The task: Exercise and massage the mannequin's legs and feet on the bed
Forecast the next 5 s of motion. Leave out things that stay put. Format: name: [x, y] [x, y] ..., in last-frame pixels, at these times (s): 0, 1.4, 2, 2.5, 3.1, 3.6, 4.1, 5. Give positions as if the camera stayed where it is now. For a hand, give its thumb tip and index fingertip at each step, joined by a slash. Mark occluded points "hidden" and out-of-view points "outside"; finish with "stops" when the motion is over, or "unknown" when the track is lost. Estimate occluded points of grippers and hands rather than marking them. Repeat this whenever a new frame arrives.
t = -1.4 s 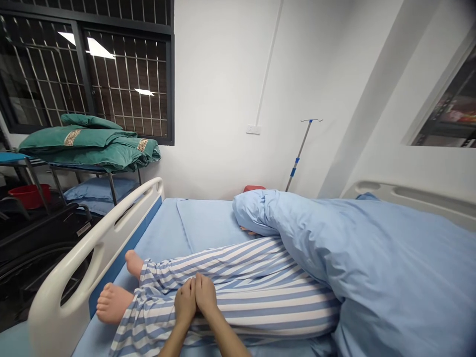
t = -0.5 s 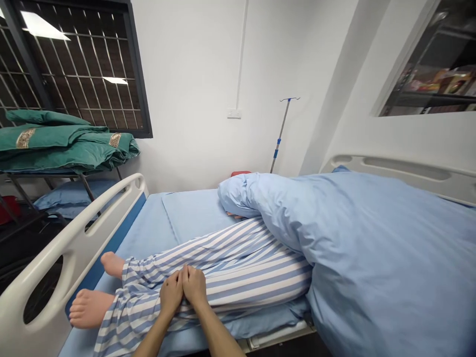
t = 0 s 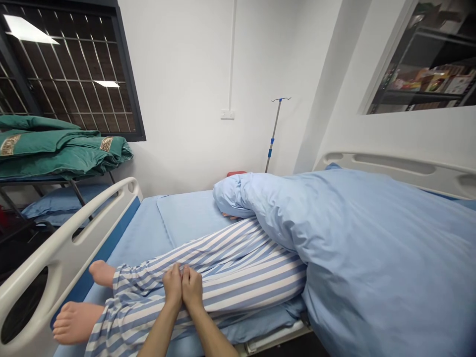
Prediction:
left hand: [179, 263]/[180, 274] [187, 276]/[189, 283] [191, 263]/[194, 274] [197, 268]/[200, 278] [200, 277]/[204, 275] [205, 275]/[204, 278] [215, 262]/[217, 275] [214, 272]/[214, 268]
right hand: [187, 265]/[179, 277] [193, 270]/[190, 281] [198, 263]/[192, 277] [202, 262]/[200, 275] [209, 267]/[205, 278] [213, 267]/[211, 279] [219, 261]/[214, 273] [219, 262]/[216, 275]

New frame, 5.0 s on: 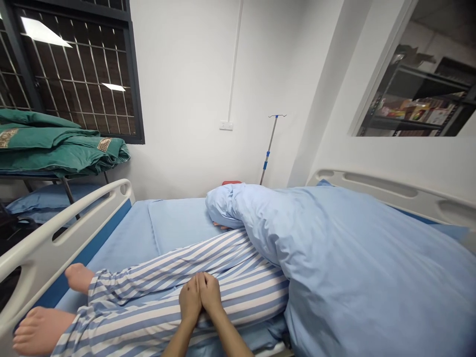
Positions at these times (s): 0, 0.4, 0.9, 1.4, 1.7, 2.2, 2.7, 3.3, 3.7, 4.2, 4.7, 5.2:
left hand: [196, 282]/[197, 279] [205, 283]/[204, 285] [207, 274]/[209, 284] [213, 284]/[215, 290] [212, 284]/[214, 286] [214, 282]/[216, 292] [207, 285]/[206, 297] [221, 269]/[225, 281] [222, 275]/[224, 282] [224, 277]/[225, 279] [226, 274]/[228, 280] [233, 263]/[237, 273]
right hand: [202, 272]/[198, 286] [210, 276]/[208, 287] [212, 273]/[212, 287] [216, 271]/[218, 285] [215, 272]/[218, 286] [218, 272]/[221, 285] [219, 273]/[220, 286] [227, 265]/[226, 278] [226, 266]/[228, 280] [227, 267]/[228, 280] [231, 266]/[231, 279] [240, 260]/[237, 272]

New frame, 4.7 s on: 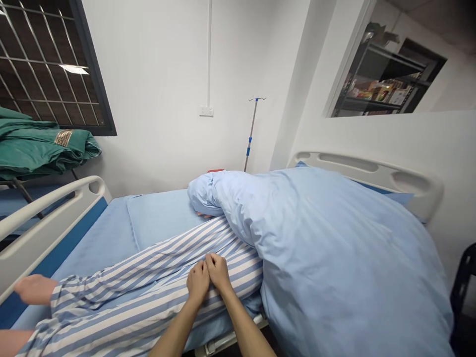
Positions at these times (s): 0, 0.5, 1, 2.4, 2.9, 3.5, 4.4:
left hand: [204, 262]/[207, 268] [211, 251]/[215, 260] [210, 256]/[214, 263] [223, 250]/[227, 256] [223, 249]/[227, 252] [228, 246]/[232, 253] [232, 248]/[237, 254]
right hand: [208, 254]/[208, 267] [217, 248]/[215, 259] [214, 249]/[213, 261] [226, 244]/[227, 255] [222, 245]/[230, 254] [230, 241]/[235, 253] [234, 240]/[239, 250]

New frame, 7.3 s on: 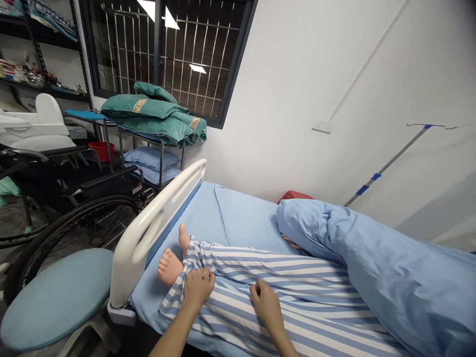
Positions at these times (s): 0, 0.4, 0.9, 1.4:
left hand: [208, 272]/[209, 276] [208, 273]/[209, 277] [207, 273]/[208, 276] [187, 252]/[187, 259]
right hand: [254, 285]/[256, 295] [233, 284]/[232, 290] [217, 272]/[215, 272] [182, 242]/[184, 236]

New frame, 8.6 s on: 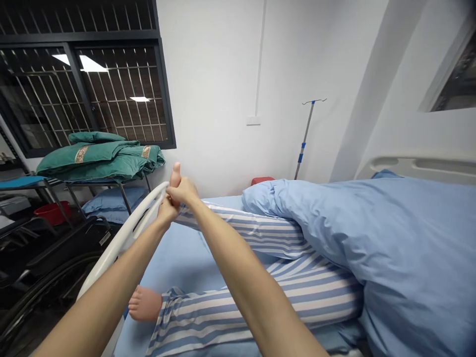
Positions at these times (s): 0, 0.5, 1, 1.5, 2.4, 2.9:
mannequin's right leg in striped pajamas: [242, 228] [222, 245] [221, 258] [223, 263] stops
right hand: [168, 190]/[173, 185] [152, 238]/[160, 228] [155, 266]/[158, 253] [171, 277]/[169, 268] [165, 329]/[165, 303] [161, 328]/[163, 301]

